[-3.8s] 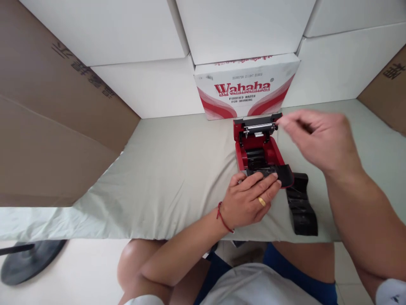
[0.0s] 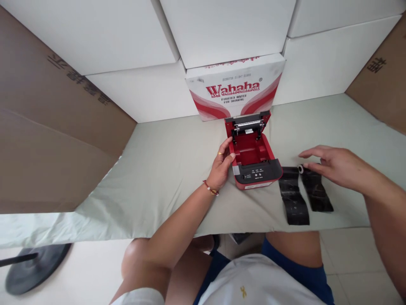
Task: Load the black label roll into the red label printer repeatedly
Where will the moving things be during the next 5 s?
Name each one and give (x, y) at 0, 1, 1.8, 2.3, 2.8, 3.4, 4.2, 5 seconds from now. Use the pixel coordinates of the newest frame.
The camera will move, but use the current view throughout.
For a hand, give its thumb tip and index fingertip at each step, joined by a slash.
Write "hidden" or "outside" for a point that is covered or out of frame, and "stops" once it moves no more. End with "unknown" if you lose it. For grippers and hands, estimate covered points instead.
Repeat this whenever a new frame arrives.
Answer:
black label roll: (289, 174) (310, 165) (247, 150) (248, 153) stops
left hand: (234, 154)/(231, 137) (234, 154)/(231, 138) (235, 171)/(236, 155) (255, 187)/(259, 171) (257, 185)/(265, 174) (240, 177)/(237, 148) (239, 172)/(223, 136) (241, 168)/(224, 136)
right hand: (302, 164)/(297, 161) (314, 169)/(308, 146) (249, 148)/(245, 146) (276, 101)/(268, 103) (271, 144)/(257, 132) (278, 155)/(266, 149) (278, 186)/(264, 177) (274, 181)/(262, 179)

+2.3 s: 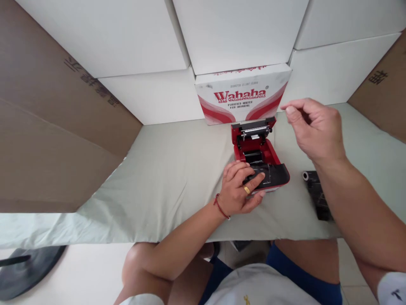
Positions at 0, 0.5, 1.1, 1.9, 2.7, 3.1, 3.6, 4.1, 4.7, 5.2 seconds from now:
black label roll: (254, 158) (254, 158) (254, 158) (254, 158) (254, 158) (254, 158) (252, 160) (255, 157) (263, 147) (298, 181)
left hand: (262, 193)/(267, 177) (264, 190)/(273, 180) (248, 182)/(246, 153) (246, 177)/(230, 140) (249, 173)/(231, 140) (239, 160)/(234, 144) (240, 160)/(236, 146) stops
right hand: (286, 109)/(276, 110) (279, 150)/(266, 137) (285, 161)/(274, 155) (287, 192)/(272, 183) (282, 187)/(270, 184) (271, 164)/(270, 174) (254, 157)/(251, 155) (258, 157)/(253, 153) (268, 149)/(261, 146) (297, 180)/(290, 173)

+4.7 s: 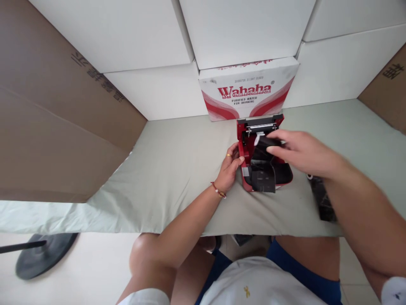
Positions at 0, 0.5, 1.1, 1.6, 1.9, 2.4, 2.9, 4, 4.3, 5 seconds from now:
black label roll: (316, 179) (316, 179) (320, 175) (283, 162) (260, 154) (257, 152) (266, 157) stops
black label roll: (268, 144) (305, 178) (310, 188) stops
left hand: (243, 156)/(241, 142) (243, 156)/(241, 143) (244, 156)/(240, 143) (232, 158)/(233, 150) (251, 183)/(253, 164) (265, 189)/(276, 179) (271, 193)/(284, 179) (273, 192)/(284, 184) (271, 190)/(281, 171) (249, 174)/(236, 136)
right hand: (273, 146)/(266, 142) (301, 178)/(294, 171) (315, 174)/(311, 170) unknown

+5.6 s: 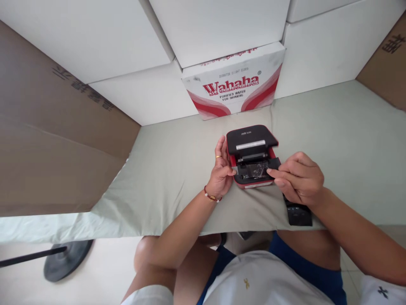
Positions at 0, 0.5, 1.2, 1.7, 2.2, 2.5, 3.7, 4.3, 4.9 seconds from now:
black label roll: (254, 158) (254, 158) (246, 153) (259, 147) (324, 176) stops
black label roll: (296, 206) (296, 206) (296, 206) (296, 206) (296, 206) (292, 174) (248, 149) (248, 153) (248, 153)
left hand: (239, 169)/(225, 136) (231, 152)/(227, 142) (233, 153)/(230, 144) (233, 153)/(230, 145) (233, 153)/(231, 145) (233, 153)/(231, 145) (233, 153)/(231, 145) (254, 185)/(260, 173) (251, 185)/(260, 180)
right hand: (275, 178)/(263, 177) (256, 147)/(256, 152) (253, 152)/(251, 146) (260, 145)/(257, 140) (306, 159)/(305, 164) (288, 171)/(284, 168) (253, 147)/(249, 143) (272, 179)/(257, 173) (265, 108)/(262, 87)

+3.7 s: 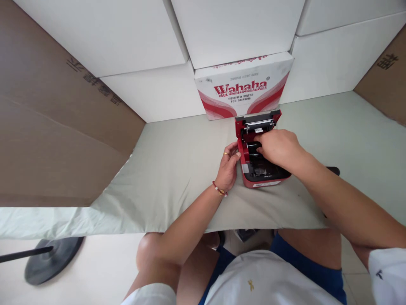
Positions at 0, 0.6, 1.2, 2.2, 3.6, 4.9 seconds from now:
black label roll: (255, 149) (258, 152) (258, 152) hidden (257, 153) (295, 183)
left hand: (241, 151)/(238, 144) (263, 182)/(270, 170) (260, 183)/(270, 177) (244, 165)/(249, 151) (242, 149)/(238, 138) (244, 149)/(239, 140)
right hand: (259, 148)/(255, 144) (281, 176)/(266, 171) (277, 110)/(273, 91) (285, 158)/(271, 150) (265, 149)/(263, 152) (325, 167)/(316, 164)

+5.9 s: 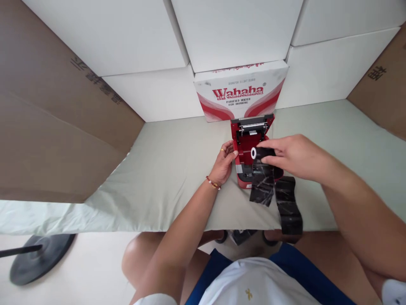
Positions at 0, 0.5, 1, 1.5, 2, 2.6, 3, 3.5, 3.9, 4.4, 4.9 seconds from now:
black label roll: (263, 153) (250, 151) (252, 154) stops
left hand: (238, 151)/(235, 142) (238, 151)/(236, 142) (236, 149)/(232, 142) (257, 186)/(270, 180) (256, 184)/(269, 179) (254, 183)/(267, 179) (257, 183)/(268, 179) (235, 166)/(231, 148) (239, 154)/(229, 134) (241, 165)/(230, 135) (242, 165)/(229, 134)
right hand: (263, 158)/(255, 148) (252, 151)/(247, 146) (270, 179)/(257, 178) (278, 179)/(266, 178) (269, 118)/(267, 98) (286, 154)/(269, 156) (279, 167)/(268, 156) (281, 177)/(269, 173) (279, 177)/(267, 174) (280, 179)/(269, 174) (278, 180)/(269, 179)

